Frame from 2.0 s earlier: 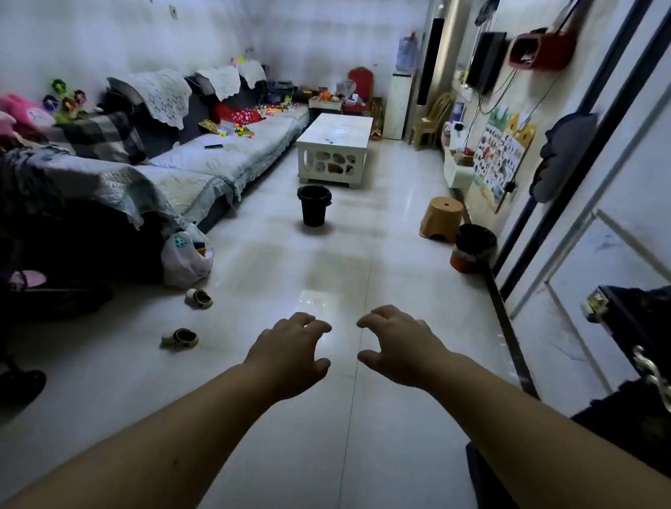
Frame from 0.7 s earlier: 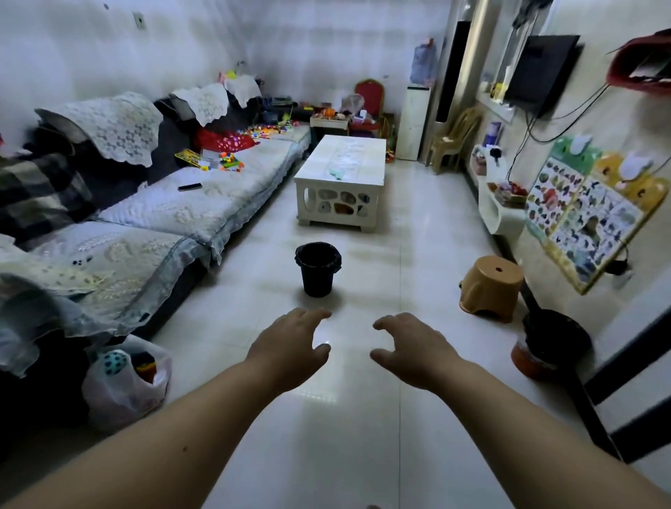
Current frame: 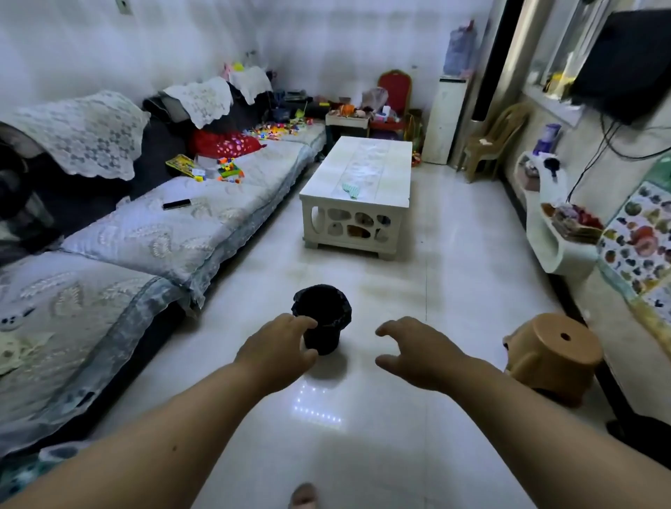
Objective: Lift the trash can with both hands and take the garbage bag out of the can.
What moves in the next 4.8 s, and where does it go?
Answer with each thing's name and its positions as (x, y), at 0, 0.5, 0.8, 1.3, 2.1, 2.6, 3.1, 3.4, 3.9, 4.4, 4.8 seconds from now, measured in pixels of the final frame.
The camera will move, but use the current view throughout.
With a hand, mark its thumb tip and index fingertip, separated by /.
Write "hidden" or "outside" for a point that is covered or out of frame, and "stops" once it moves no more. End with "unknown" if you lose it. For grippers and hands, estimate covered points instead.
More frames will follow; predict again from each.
black garbage bag: (323, 307) (323, 307) (323, 307) (323, 307) (322, 311) (321, 311) (323, 303) (322, 299) (321, 291) (321, 274) (322, 232)
left hand: (315, 348)/(315, 319) (313, 237)/(315, 226) (316, 225)/(315, 220) (309, 243)/(303, 243) (294, 292)/(301, 306) (293, 300)/(294, 300) (291, 298)/(291, 296) (298, 293)/(300, 293) (308, 285)/(307, 287) (304, 269)/(306, 270) (294, 231)/(293, 230)
right hand: (376, 357)/(374, 330) (348, 238)/(348, 231) (346, 224)/(344, 221) (338, 241)/(335, 236) (348, 298)/(345, 315) (347, 309)/(348, 310) (347, 300)/(349, 302) (347, 300)/(347, 299) (337, 288)/(339, 297) (330, 266)/(332, 272) (340, 224)/(340, 219)

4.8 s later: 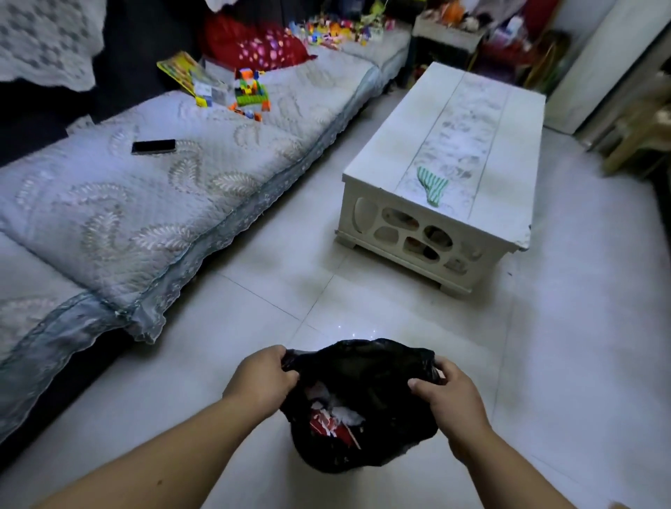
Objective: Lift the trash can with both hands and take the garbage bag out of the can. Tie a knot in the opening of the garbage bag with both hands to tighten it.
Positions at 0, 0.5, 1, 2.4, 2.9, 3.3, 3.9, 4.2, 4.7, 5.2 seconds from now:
black garbage bag: (360, 403) (348, 353) (325, 393) (472, 390) (460, 391) (449, 419) (526, 466) (512, 451) (436, 316) (415, 328)
left hand: (291, 370)/(290, 370) (243, 295)/(250, 261) (239, 236)/(273, 227) (466, 228)/(453, 224) (414, 220)/(398, 237) (466, 240)/(440, 255) (462, 249)/(468, 272) (463, 270)/(466, 303) (298, 256)/(282, 271) (225, 272)/(228, 284)
right hand: (410, 385)/(413, 360) (476, 257)/(466, 246) (382, 210)/(396, 187) (499, 68)/(510, 156) (437, 270)/(517, 251) (472, 259)/(435, 261) (537, 238)/(491, 268) (552, 219)/(576, 252) (630, 187)/(630, 193) (670, 214)/(661, 217)

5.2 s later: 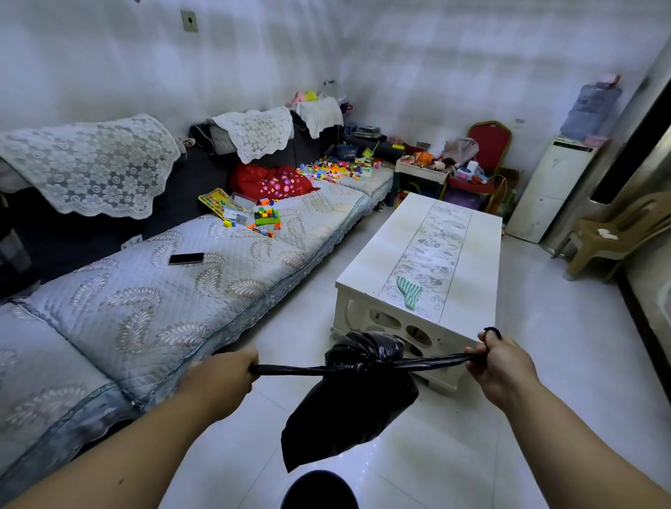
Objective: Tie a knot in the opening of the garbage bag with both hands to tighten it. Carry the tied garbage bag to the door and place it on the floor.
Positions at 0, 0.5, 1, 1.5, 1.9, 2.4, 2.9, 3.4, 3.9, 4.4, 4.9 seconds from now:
black garbage bag: (351, 399) (354, 389) (323, 411) (339, 421) (328, 409) (302, 451) (328, 442) outside hidden hidden hidden
left hand: (249, 364)/(250, 372) (318, 344)/(310, 347) (359, 337)/(360, 338) (338, 321)/(339, 328) (340, 320)/(341, 325) (330, 329)/(330, 333) (304, 368)/(313, 367) (181, 474)/(177, 479) unknown
right hand: (488, 334)/(478, 336) (431, 316)/(419, 313) (360, 331)/(349, 310) (358, 326)/(372, 332) (354, 325)/(356, 307) (315, 372)/(316, 330) (349, 341)/(334, 322) (201, 427)/(199, 448) unknown

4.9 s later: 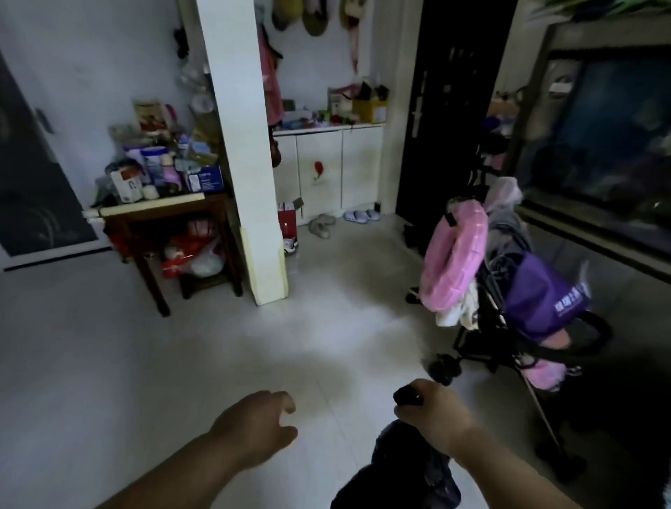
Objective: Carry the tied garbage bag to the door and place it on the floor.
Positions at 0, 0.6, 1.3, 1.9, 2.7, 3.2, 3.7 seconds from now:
black garbage bag: (398, 472) (364, 275) (382, 206) (394, 175) (420, 164) (428, 176) (429, 197)
left hand: (298, 425)/(296, 403) (320, 249)/(320, 246) (358, 186)/(358, 186) (378, 163)/(379, 164) (409, 153)/(409, 154) (418, 159)/(419, 161) (423, 180)/(424, 183)
right hand: (397, 408)/(398, 402) (365, 248)/(367, 247) (386, 189)/(390, 193) (405, 165)/(405, 167) (426, 159)/(428, 161) (435, 169)/(441, 173) (433, 192)/(435, 195)

